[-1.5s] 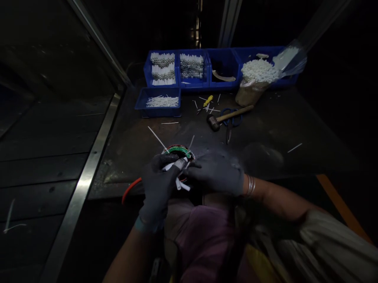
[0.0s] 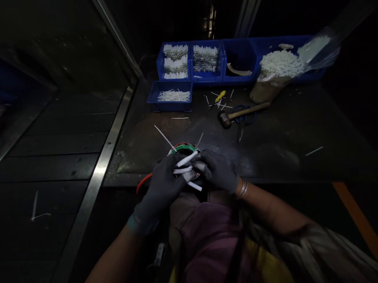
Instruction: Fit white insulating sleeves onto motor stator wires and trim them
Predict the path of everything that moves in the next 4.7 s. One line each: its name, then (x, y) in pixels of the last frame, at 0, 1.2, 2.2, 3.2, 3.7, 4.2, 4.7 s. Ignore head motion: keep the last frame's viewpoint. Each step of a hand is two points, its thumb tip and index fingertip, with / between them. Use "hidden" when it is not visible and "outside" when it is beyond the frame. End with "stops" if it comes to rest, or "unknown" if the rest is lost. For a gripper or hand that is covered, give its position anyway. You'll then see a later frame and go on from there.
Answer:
left hand: (192, 170)/(190, 160) (190, 177)/(189, 172) (183, 185)/(191, 170) (191, 196)/(191, 172) (193, 175)/(192, 177) (193, 173)/(188, 181) (191, 171)/(188, 180)
right hand: (194, 162)/(191, 164) (199, 167)/(195, 164) (186, 202)/(186, 197) (200, 177)/(194, 173) (200, 171)/(202, 163) (198, 170)/(196, 167) (199, 160)/(194, 161)

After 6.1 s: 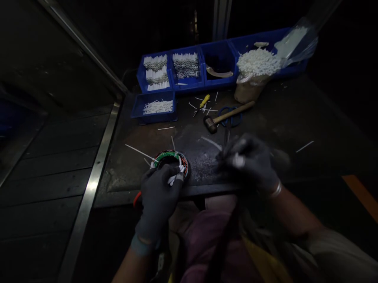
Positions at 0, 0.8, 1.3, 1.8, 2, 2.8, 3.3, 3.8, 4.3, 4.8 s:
white cable tie: (213, 144) (174, 169) (186, 173) hidden hidden hidden hidden hidden hidden hidden
white cable tie: hidden hidden hidden hidden hidden hidden hidden hidden (212, 135) (202, 171)
white cable tie: hidden hidden hidden hidden hidden hidden hidden hidden (215, 134) (208, 148)
left hand: (179, 173)/(180, 175) (180, 175)/(180, 173) (180, 176)/(181, 165) (179, 177)/(182, 167) (180, 177)/(182, 169) (177, 176)/(180, 178) (176, 170)/(178, 165) (176, 177)/(174, 163) (171, 175)/(175, 165) (172, 176)/(176, 164)
right hand: (227, 156)/(230, 155) (191, 184)/(192, 181) (191, 175)/(183, 170) (185, 173)/(176, 170) (182, 172)/(176, 173) (169, 165)/(171, 165) (246, 71)/(244, 68) (293, 30)/(267, 47) (205, 156)/(202, 154) (223, 176)/(217, 172)

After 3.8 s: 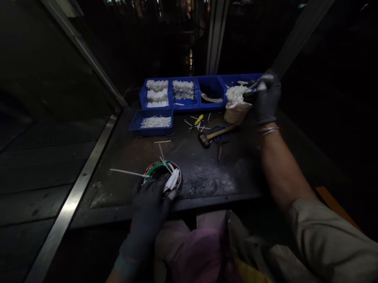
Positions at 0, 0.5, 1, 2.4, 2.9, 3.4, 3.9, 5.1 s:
white cable tie: hidden (208, 147) (200, 179) hidden hidden hidden hidden hidden
white cable tie: hidden (211, 147) (207, 159) stops
left hand: (173, 187)/(172, 173) (169, 184)/(173, 174) (170, 185)/(174, 173) (170, 185)/(174, 176) (169, 187)/(174, 178) (169, 188)/(175, 178) (168, 188)/(172, 178) (161, 190)/(168, 178)
right hand: (267, 76)/(250, 84) (201, 167)/(198, 166) (219, 183)/(214, 180) (180, 186)/(176, 183) (177, 186)/(174, 184) (177, 193)/(172, 188) (177, 190)/(178, 189) (258, 101)/(256, 100)

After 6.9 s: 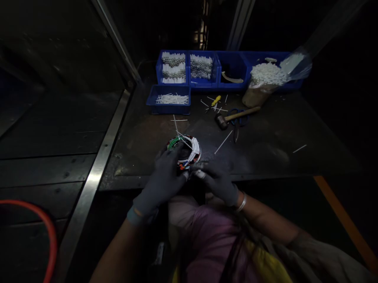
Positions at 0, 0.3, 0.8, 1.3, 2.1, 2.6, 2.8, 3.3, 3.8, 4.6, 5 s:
wooden-handled mallet: (236, 116) (236, 116) (236, 116) (236, 116) (236, 116) (236, 116) (236, 116) (236, 116) (235, 116) (219, 163) (239, 132)
left hand: (187, 170)/(187, 144) (186, 171)/(188, 148) (185, 170)/(192, 157) (186, 168)/(191, 158) (185, 169)/(191, 157) (186, 162)/(189, 159) (189, 169)/(190, 156) (188, 169)/(189, 162) (181, 173)/(192, 155) unknown
right hand: (199, 174)/(189, 170) (197, 185)/(186, 183) (192, 169)/(193, 166) (190, 165)/(189, 166) (191, 168)/(192, 167) (192, 162)/(190, 165) (189, 164)/(187, 162) (178, 153)/(182, 156) (234, 117)/(232, 115) (219, 170)/(218, 166) (224, 150)/(217, 148)

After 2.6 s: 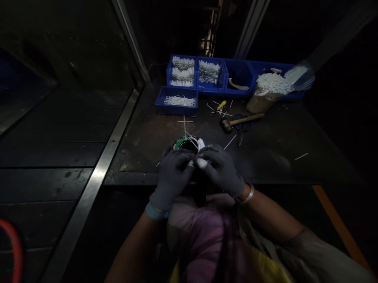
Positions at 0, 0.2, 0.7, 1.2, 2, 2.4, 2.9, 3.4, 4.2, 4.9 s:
wooden-handled mallet: (240, 121) (240, 121) (240, 121) (240, 121) (228, 163) (248, 135) (278, 122) (272, 128) stops
blue-handled scissors: (240, 130) (240, 130) (240, 130) (240, 130) (240, 130) (240, 130) (240, 130) (242, 140) (230, 154) (215, 158)
left hand: (192, 161)/(195, 159) (195, 168)/(196, 156) (193, 168)/(194, 161) (187, 171)/(199, 154) unknown
right hand: (199, 161)/(196, 164) (196, 163)/(194, 161) (185, 152)/(188, 155) (239, 122)/(237, 120) (224, 171)/(223, 167) (229, 152)/(222, 150) (268, 126)/(269, 124) (250, 141)/(248, 138) (229, 163)/(235, 158) (222, 168)/(227, 163)

